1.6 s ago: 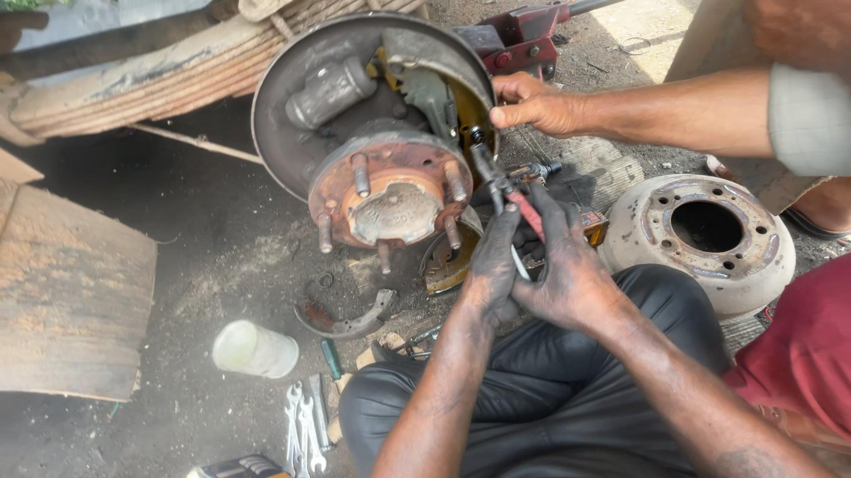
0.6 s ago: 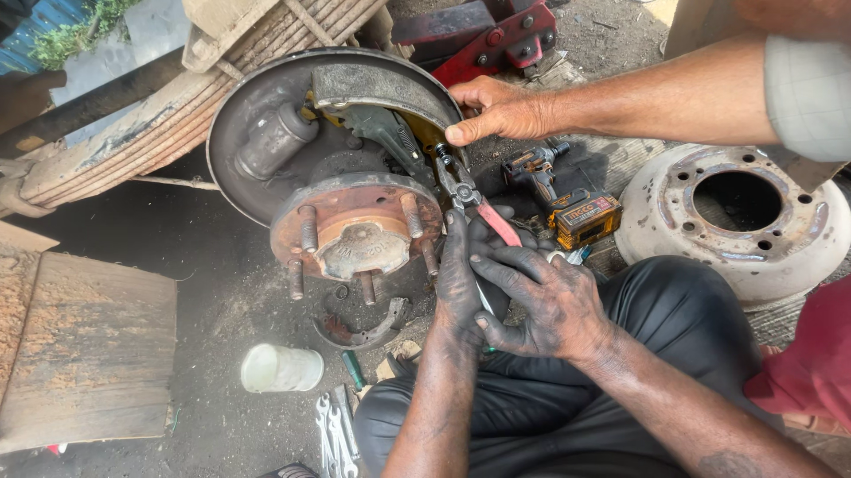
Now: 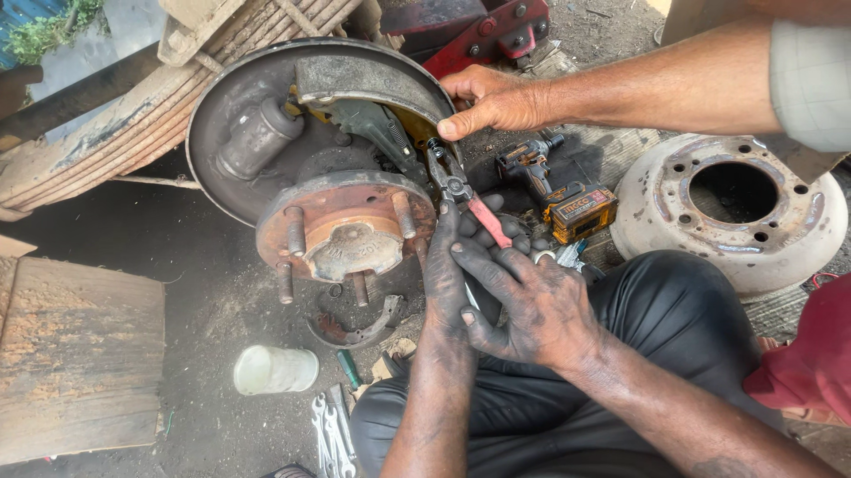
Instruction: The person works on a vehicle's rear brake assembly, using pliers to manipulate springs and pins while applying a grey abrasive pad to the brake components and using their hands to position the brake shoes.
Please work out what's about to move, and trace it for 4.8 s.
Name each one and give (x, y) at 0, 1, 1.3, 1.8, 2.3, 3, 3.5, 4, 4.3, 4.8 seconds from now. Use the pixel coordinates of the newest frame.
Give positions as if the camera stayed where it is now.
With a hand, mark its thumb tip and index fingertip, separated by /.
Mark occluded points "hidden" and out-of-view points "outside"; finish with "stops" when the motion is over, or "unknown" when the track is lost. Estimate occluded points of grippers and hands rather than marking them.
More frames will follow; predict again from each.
red-handled pliers: (464, 202) (458, 198) (460, 193) (464, 195) (468, 189) (454, 184) (482, 211) (473, 197) (468, 194) (477, 226)
left hand: (440, 206)/(497, 204) (443, 199)/(489, 201) (446, 197)/(494, 196) (460, 188)/(493, 197) (493, 180)/(486, 203) (498, 187)/(497, 220) (472, 218)/(495, 246) (460, 203)/(496, 221) (462, 207)/(499, 201) (478, 256)/(500, 240)
right hand: (466, 308)/(460, 250) (454, 299)/(467, 260) (452, 295)/(465, 254) (466, 278)/(472, 249) (547, 250)/(493, 241) (536, 236)/(496, 244) (536, 244)/(531, 289) (524, 228)/(501, 265) (527, 221)/(502, 260) (520, 278)/(501, 303)

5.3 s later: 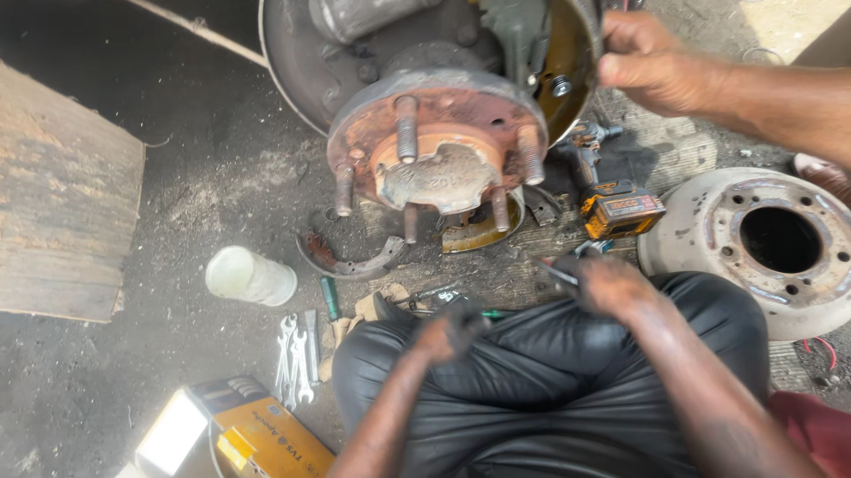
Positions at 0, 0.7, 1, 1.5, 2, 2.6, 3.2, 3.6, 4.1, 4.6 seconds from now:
red-handled pliers: (558, 274) (499, 262) stops
yellow brake shoe with grey lining: (476, 238) (476, 238) hidden hidden hidden (351, 233) (354, 218) (338, 204) (370, 135) (356, 115)
left hand: (490, 320)/(479, 303) (430, 287)/(431, 278) (434, 284)/(433, 275) (408, 264)/(403, 258) (439, 253)/(440, 251) (304, 211)/(306, 211) (316, 214)/(320, 193) (315, 207)/(308, 183) (351, 151)/(308, 119) (339, 139)/(296, 124)
right hand: (561, 286)/(556, 272) (514, 236)/(525, 211) (513, 284)/(524, 275) (559, 438)/(524, 410) (496, 229)/(516, 178) (442, 228)/(434, 223) (497, 220)/(484, 210) (470, 200)/(474, 185) (486, 197)/(491, 182) (481, 195)/(486, 185)

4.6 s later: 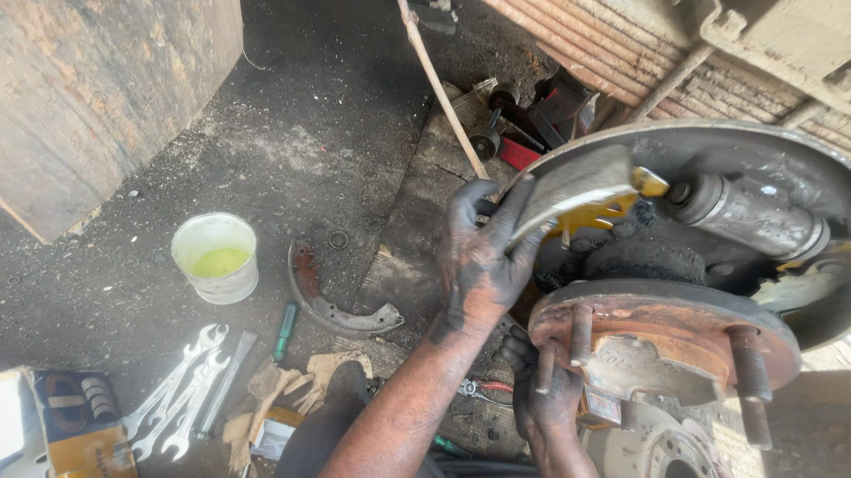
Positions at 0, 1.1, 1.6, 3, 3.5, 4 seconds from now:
yellow brake shoe with grey lining: (556, 212) (552, 230) (548, 212) (539, 244) (550, 233) (587, 221)
brake return spring: hidden hidden (523, 466) (683, 185) (715, 227) (760, 267)
left hand: (550, 231)/(529, 184) (548, 233)/(527, 199) (539, 229)/(519, 183) (528, 252)/(513, 201) (542, 243)/(526, 194) (559, 240)/(585, 193)
right hand: (548, 336)/(542, 323) (439, 416)/(427, 401) (530, 452)/(524, 424) (699, 190)/(675, 181) (740, 240)/(718, 211) (809, 316)/(835, 271)

